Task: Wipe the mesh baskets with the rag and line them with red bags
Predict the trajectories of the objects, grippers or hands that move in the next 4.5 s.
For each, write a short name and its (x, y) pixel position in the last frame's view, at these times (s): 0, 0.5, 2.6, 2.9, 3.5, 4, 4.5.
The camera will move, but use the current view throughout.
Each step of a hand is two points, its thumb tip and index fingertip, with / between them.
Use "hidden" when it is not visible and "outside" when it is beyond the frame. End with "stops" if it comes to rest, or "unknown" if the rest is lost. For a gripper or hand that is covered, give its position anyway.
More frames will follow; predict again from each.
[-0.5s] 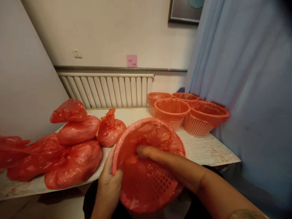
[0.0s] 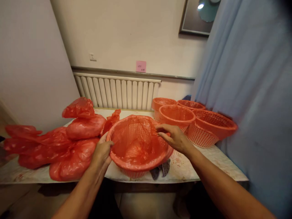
red mesh basket: (139, 149) (136, 148) (139, 142) stops
right hand: (159, 134)/(155, 132) (154, 156)/(152, 146) (162, 138)/(160, 137) (161, 140)/(160, 140) (166, 136)/(162, 138) (164, 142)/(160, 139) (169, 138)/(170, 137)

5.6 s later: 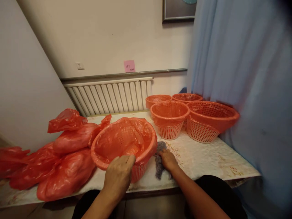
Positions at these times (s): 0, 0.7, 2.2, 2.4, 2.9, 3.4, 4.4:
red mesh basket: (125, 150) (147, 144) (144, 147) (142, 147) (141, 147) (137, 148) (135, 147)
red plastic liner bag: (125, 142) (146, 136) (143, 139) (142, 139) (141, 139) (137, 141) (134, 139)
gray rag: (162, 161) (181, 159) stops
left hand: (129, 161)/(131, 166) (141, 154)/(144, 155) (128, 164)/(126, 158) (126, 165)/(124, 163) (133, 164)/(141, 157) (105, 155)/(114, 149) (130, 166)/(136, 157)
right hand: (165, 155)/(162, 155) (184, 142)/(183, 134) (159, 155)/(155, 156) (159, 155)/(155, 156) (158, 156)/(153, 158) (152, 159)/(148, 155) (149, 156)/(146, 152)

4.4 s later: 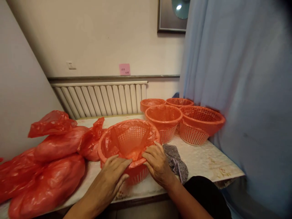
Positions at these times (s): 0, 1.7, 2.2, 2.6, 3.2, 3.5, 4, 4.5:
left hand: (125, 172)/(131, 162) (145, 146)/(147, 144) (156, 156)/(162, 150) (149, 158)/(161, 154) (148, 164)/(163, 157) (146, 166)/(162, 159) (148, 167)/(150, 150) (127, 167)/(127, 166)
right hand: (144, 161)/(141, 157) (159, 154)/(160, 143) (156, 145)/(155, 142) (154, 150)/(155, 147) (155, 147)/(156, 143) (160, 142)/(158, 141) (166, 145)/(166, 140) (145, 162)/(142, 154)

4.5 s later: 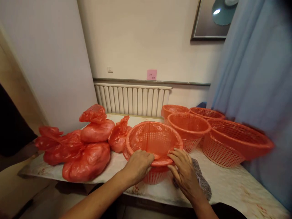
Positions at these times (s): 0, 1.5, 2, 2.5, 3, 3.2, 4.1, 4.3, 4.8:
red mesh basket: (154, 151) (144, 138) (151, 138) (208, 154) (224, 166) (228, 166) (231, 171) stops
red plastic liner bag: (154, 143) (144, 131) (151, 132) (209, 152) (227, 161) (231, 162) (235, 164) stops
gray rag: (197, 178) (176, 172) (170, 176) (174, 171) (178, 166) (178, 166) (178, 166) (178, 166) (171, 168)
left hand: (151, 164)/(151, 163) (137, 146)/(136, 153) (141, 148)/(141, 156) (206, 174)/(200, 185) (229, 186)/(222, 185) (235, 189)/(227, 186) (166, 173)/(166, 162) (159, 177)/(159, 168) (148, 178)/(153, 173)
right hand: (169, 164)/(167, 155) (180, 184)/(176, 175) (173, 176)/(171, 163) (218, 195)/(215, 193) (224, 204)/(227, 203) (224, 203)/(228, 203) (212, 211)/(216, 212) (196, 207)/(194, 206) (161, 176)/(157, 168)

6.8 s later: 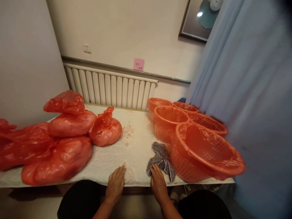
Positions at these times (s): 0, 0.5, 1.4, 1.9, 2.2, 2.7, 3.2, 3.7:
left hand: (121, 178)/(127, 169) (127, 156)/(122, 141) (124, 159)/(122, 142) (125, 159)/(123, 142) stops
right hand: (155, 178)/(150, 169) (149, 156)/(152, 142) stops

